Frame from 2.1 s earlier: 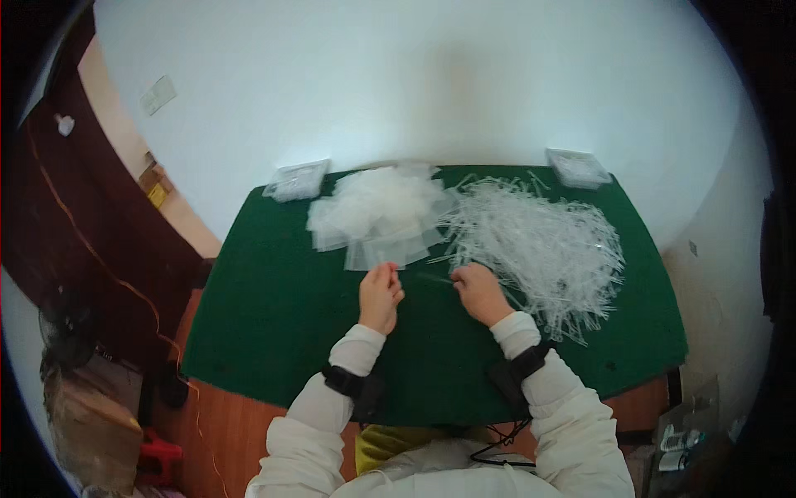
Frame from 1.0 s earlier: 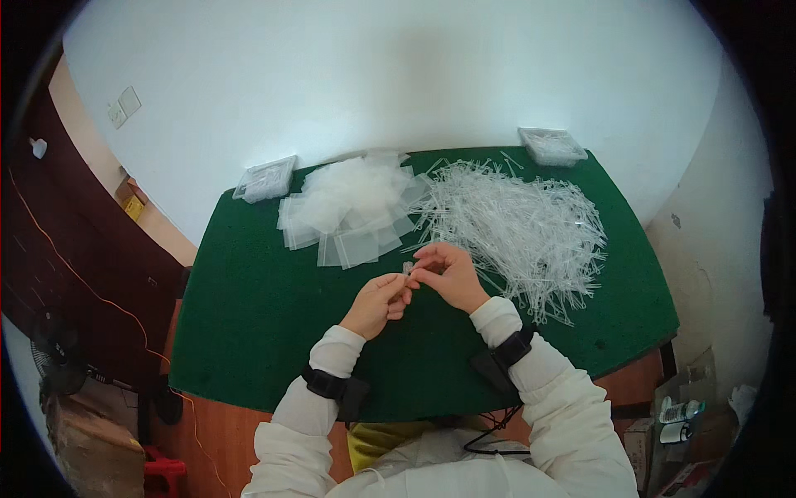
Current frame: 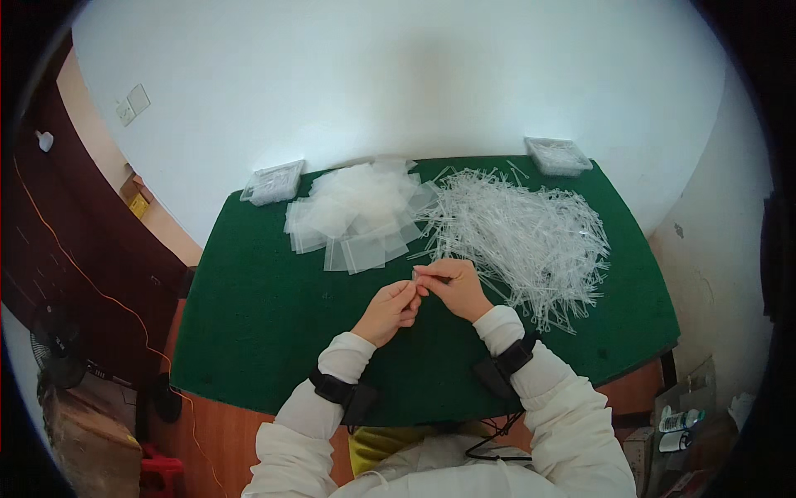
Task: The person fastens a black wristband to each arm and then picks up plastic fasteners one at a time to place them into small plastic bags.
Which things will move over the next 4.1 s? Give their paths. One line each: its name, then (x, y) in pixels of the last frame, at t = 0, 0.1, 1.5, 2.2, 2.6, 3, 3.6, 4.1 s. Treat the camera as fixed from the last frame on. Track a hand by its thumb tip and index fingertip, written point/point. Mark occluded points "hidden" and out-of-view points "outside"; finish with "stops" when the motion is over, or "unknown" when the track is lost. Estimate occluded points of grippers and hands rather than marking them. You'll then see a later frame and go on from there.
bunch of clear plastic fasteners: (414, 278) (415, 276) (415, 275) (413, 273) (414, 273) (401, 273) (376, 266) (380, 266)
left hand: (413, 284)/(423, 296) (413, 283)/(422, 293) (412, 281)/(424, 289) (411, 281)/(423, 288) (412, 281)/(423, 291) (400, 277)/(410, 285) (375, 266)/(387, 272) (380, 267)/(393, 273)
right hand: (422, 281)/(418, 270) (422, 279)/(417, 268) (420, 277)/(419, 263) (420, 275)/(418, 263) (421, 277)/(418, 262) (430, 265)/(426, 257) (456, 269)/(460, 266) (440, 256)/(437, 253)

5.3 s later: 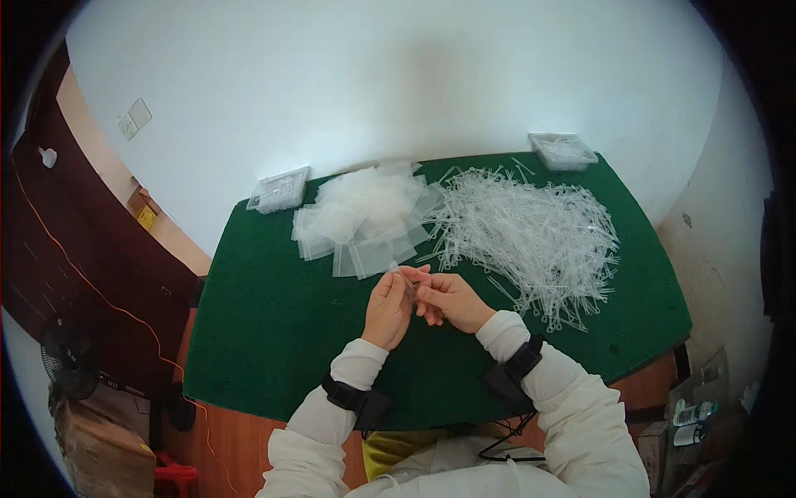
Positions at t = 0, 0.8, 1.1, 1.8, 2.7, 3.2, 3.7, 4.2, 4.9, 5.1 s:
bunch of clear plastic fasteners: (394, 270) (395, 270) (413, 276) (381, 267) (382, 268) (390, 268) (400, 269) (402, 270) (388, 268) (401, 269)
clear plastic fastener: hidden hidden hidden hidden (434, 273) (417, 276) (413, 287) (413, 289) (404, 289) hidden
left hand: (396, 273)/(417, 275) (394, 271)/(409, 279) (411, 278)/(422, 287) (384, 269)/(395, 273) (385, 268)/(399, 276) (391, 271)/(406, 274) (399, 273)/(417, 277) (402, 275)/(420, 281) (391, 271)/(406, 280) (403, 275)/(415, 282)
right hand: (420, 288)/(418, 297) (422, 294)/(417, 290) (430, 285)/(417, 263) (469, 257)/(469, 252) (433, 286)/(437, 280) (423, 292)/(424, 295) (419, 296)/(419, 298) (419, 296)/(418, 298) (422, 292)/(421, 287) (429, 278)/(427, 274)

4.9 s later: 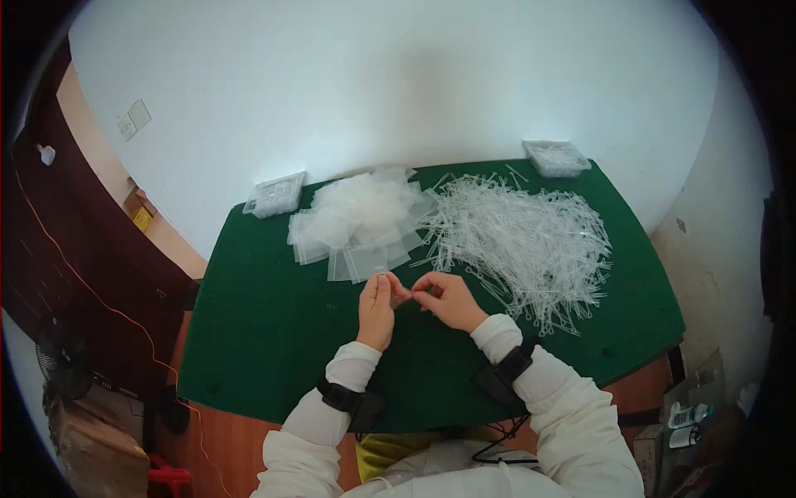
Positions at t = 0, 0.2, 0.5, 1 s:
bunch of clear plastic fasteners: (382, 273) (395, 274) (416, 283) (417, 283)
left hand: (385, 276)/(400, 285) (397, 280)/(409, 287) (417, 293)/(428, 298) (421, 294)/(437, 301)
right hand: (416, 296)/(415, 292) (422, 283)/(421, 279) (421, 289)/(422, 286) (426, 286)/(431, 289)

